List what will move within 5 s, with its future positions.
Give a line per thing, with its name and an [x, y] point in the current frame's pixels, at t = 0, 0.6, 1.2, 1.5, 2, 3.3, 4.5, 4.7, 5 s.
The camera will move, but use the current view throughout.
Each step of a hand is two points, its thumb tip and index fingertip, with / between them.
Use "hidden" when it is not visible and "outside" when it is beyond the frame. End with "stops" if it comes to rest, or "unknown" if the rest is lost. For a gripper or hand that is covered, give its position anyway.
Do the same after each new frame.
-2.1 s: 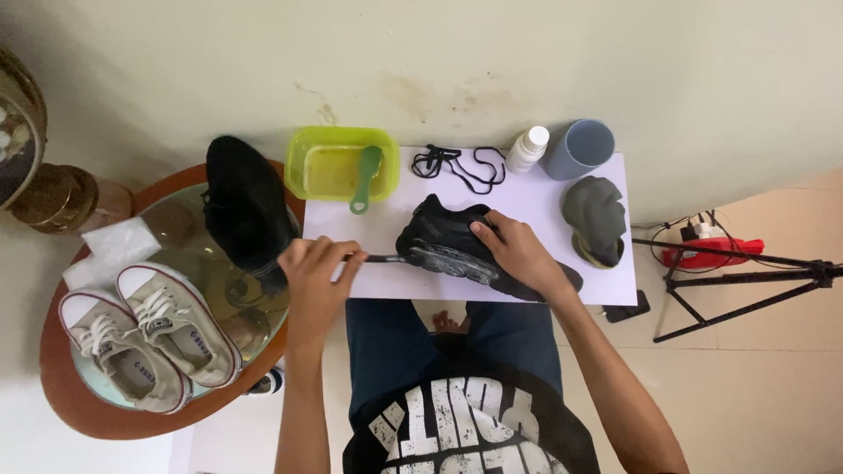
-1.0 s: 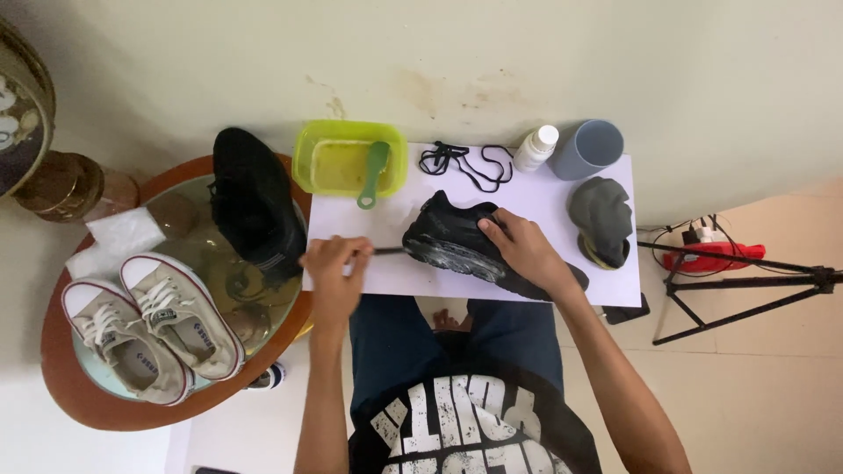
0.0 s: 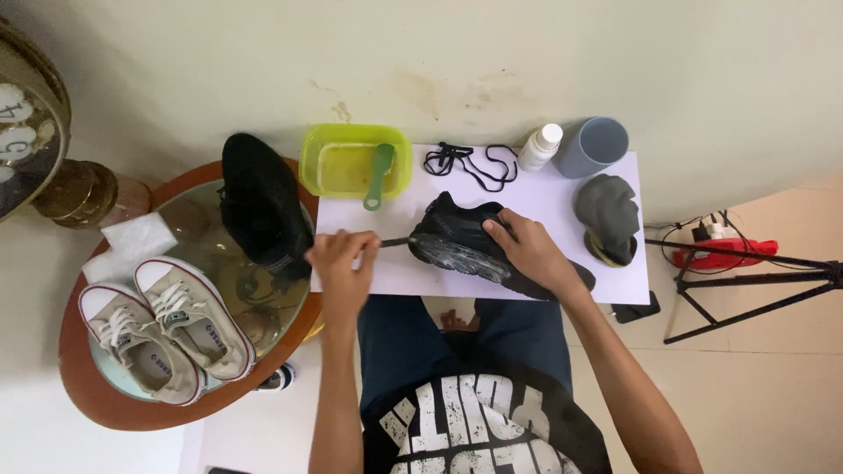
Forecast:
black toothbrush: [387, 244] [434, 254] [468, 271] [394, 251] [397, 252] [394, 264] [391, 253] [385, 240] [386, 241]
left hand: [375, 241]/[379, 245] [432, 252]/[433, 256] [465, 266]/[460, 271] [384, 248]/[384, 253] [387, 252]/[388, 254] [378, 259]/[379, 269] [382, 252]/[385, 260] [368, 244]/[375, 248] [372, 242]/[377, 255]

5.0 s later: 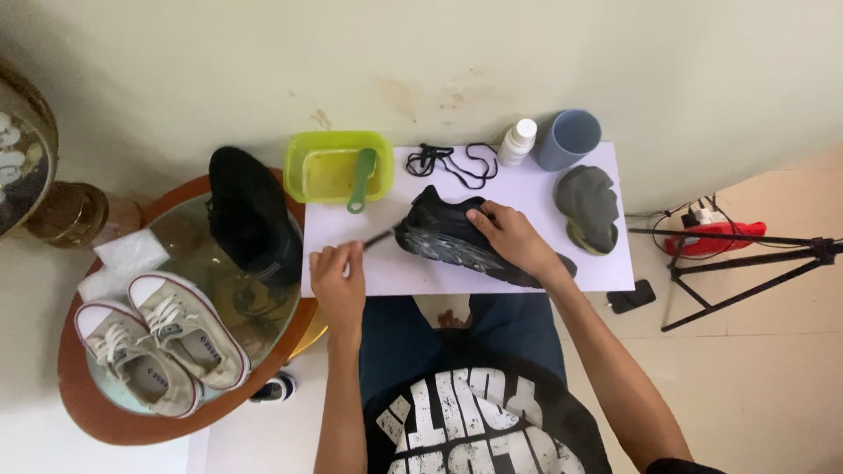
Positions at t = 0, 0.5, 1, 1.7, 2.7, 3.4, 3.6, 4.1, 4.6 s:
black toothbrush: [370, 242] [372, 247] [369, 244] [406, 264] [459, 290] [457, 287] [462, 280] [456, 278] [459, 274]
left hand: [357, 244]/[363, 256] [358, 248]/[365, 261] [354, 246]/[361, 260] [400, 265]/[399, 268] [456, 301]/[448, 310] [449, 293]/[442, 310] [459, 288]/[451, 302] [447, 287]/[434, 304] [450, 278]/[442, 299]

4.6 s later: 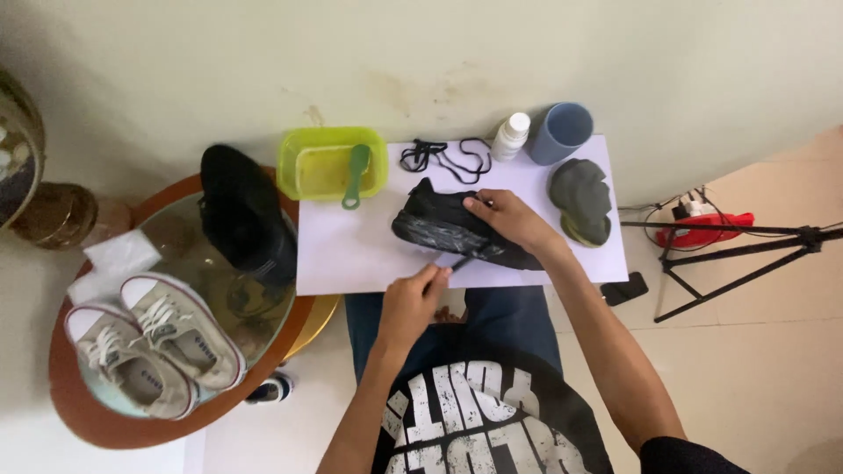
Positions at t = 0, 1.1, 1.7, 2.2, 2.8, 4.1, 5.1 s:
black toothbrush: [456, 266] [430, 255] [425, 252] [414, 253] [394, 250] [387, 238] [394, 232]
left hand: [448, 270]/[440, 292] [423, 252]/[417, 274] [416, 252]/[405, 273] [412, 259]/[398, 279] [390, 249]/[383, 267] [383, 236]/[371, 257] [400, 227]/[391, 235]
right hand: [468, 198]/[475, 214] [467, 198]/[475, 218] [466, 200]/[477, 220] [465, 201]/[473, 220] [464, 201]/[474, 221] [453, 203]/[463, 215] [448, 200]/[462, 214]

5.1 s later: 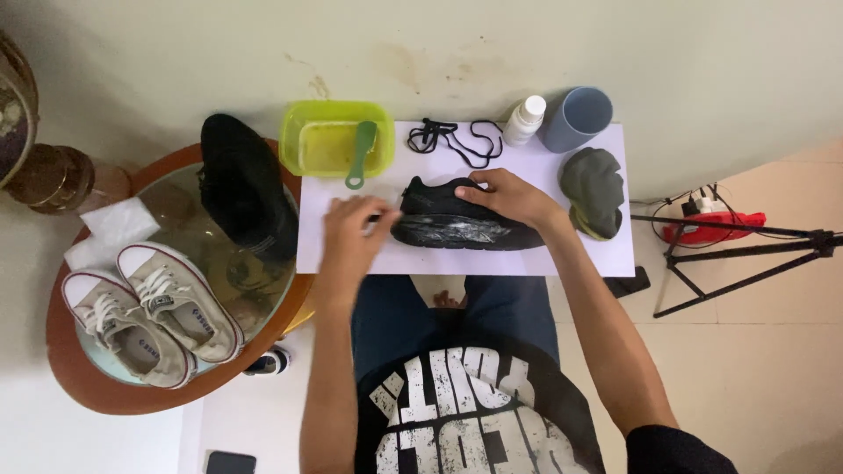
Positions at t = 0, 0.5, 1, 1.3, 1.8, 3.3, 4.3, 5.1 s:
black toothbrush: [398, 217] [406, 229] [381, 245] [376, 242] [365, 248] [398, 220] [369, 223] [439, 229]
left hand: [405, 212]/[394, 220] [409, 225]/[398, 230] [384, 238]/[381, 256] [372, 236]/[369, 255] [360, 243]/[356, 264] [397, 219]/[389, 232] [361, 220]/[353, 233] [435, 226]/[419, 236]

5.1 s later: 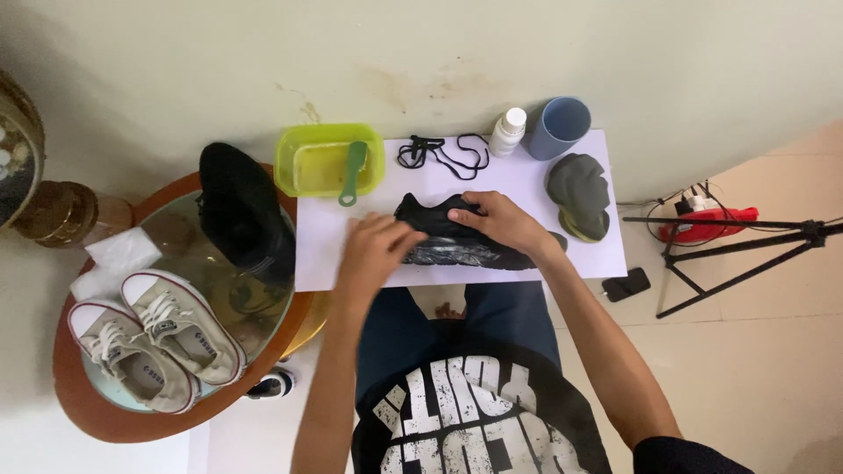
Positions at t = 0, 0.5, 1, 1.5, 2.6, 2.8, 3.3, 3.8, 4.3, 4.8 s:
black sneaker: [466, 236] [464, 235] [463, 238] [462, 233] [434, 199] [441, 200] [474, 228] [485, 220] [469, 221] [472, 227]
black toothbrush: [429, 238] [378, 234] [349, 245] [361, 237] [363, 175] [375, 166] [440, 146] [446, 222] [471, 212] [454, 234]
left hand: [425, 235]/[411, 246] [378, 232]/[368, 246] [338, 247]/[331, 265] [348, 234]/[348, 255] [357, 185]/[356, 162] [362, 178]/[396, 186] [422, 169]/[448, 183] [435, 222]/[449, 235] [445, 215]/[451, 226] [434, 234]/[442, 247]
right hand: [452, 209]/[463, 219] [453, 211]/[462, 222] [452, 209]/[460, 219] [460, 206]/[467, 216] [471, 232]/[459, 226] [478, 251]/[474, 229] [472, 296]/[467, 173] [475, 245]/[481, 161] [462, 244]/[462, 171] [460, 256]/[462, 182]

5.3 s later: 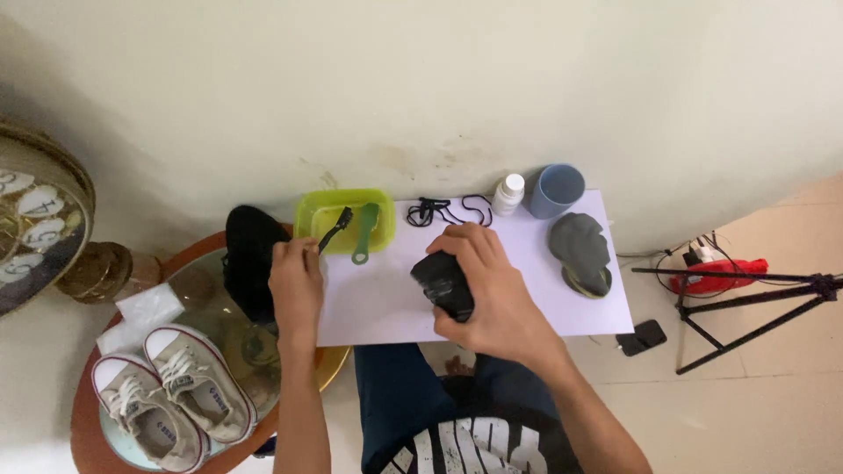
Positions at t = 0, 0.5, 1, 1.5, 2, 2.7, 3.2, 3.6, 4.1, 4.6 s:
black sneaker: [445, 284] [444, 270] [447, 267] [454, 258] [456, 257] [462, 254] [495, 250] [503, 249] [492, 250] [469, 258]
black toothbrush: [328, 237] [332, 228] [346, 239] [409, 268] [412, 278] [416, 301] [437, 280] [425, 288] [461, 243] [456, 253]
left hand: [309, 249]/[313, 243] [320, 230]/[323, 233] [333, 259]/[337, 249] [397, 287]/[399, 275] [404, 298]/[403, 290] [409, 313]/[416, 307] [437, 284]/[448, 285] [416, 299]/[423, 301] [454, 245]/[460, 238] [438, 265]/[443, 253]
right hand: [444, 312]/[428, 253] [442, 299]/[430, 240] [443, 295]/[437, 230] [449, 270]/[447, 213] [446, 268]/[464, 197] [457, 268]/[476, 187] [502, 233]/[522, 180] [518, 231]/[541, 179] [482, 250]/[498, 192] [454, 277]/[466, 210]

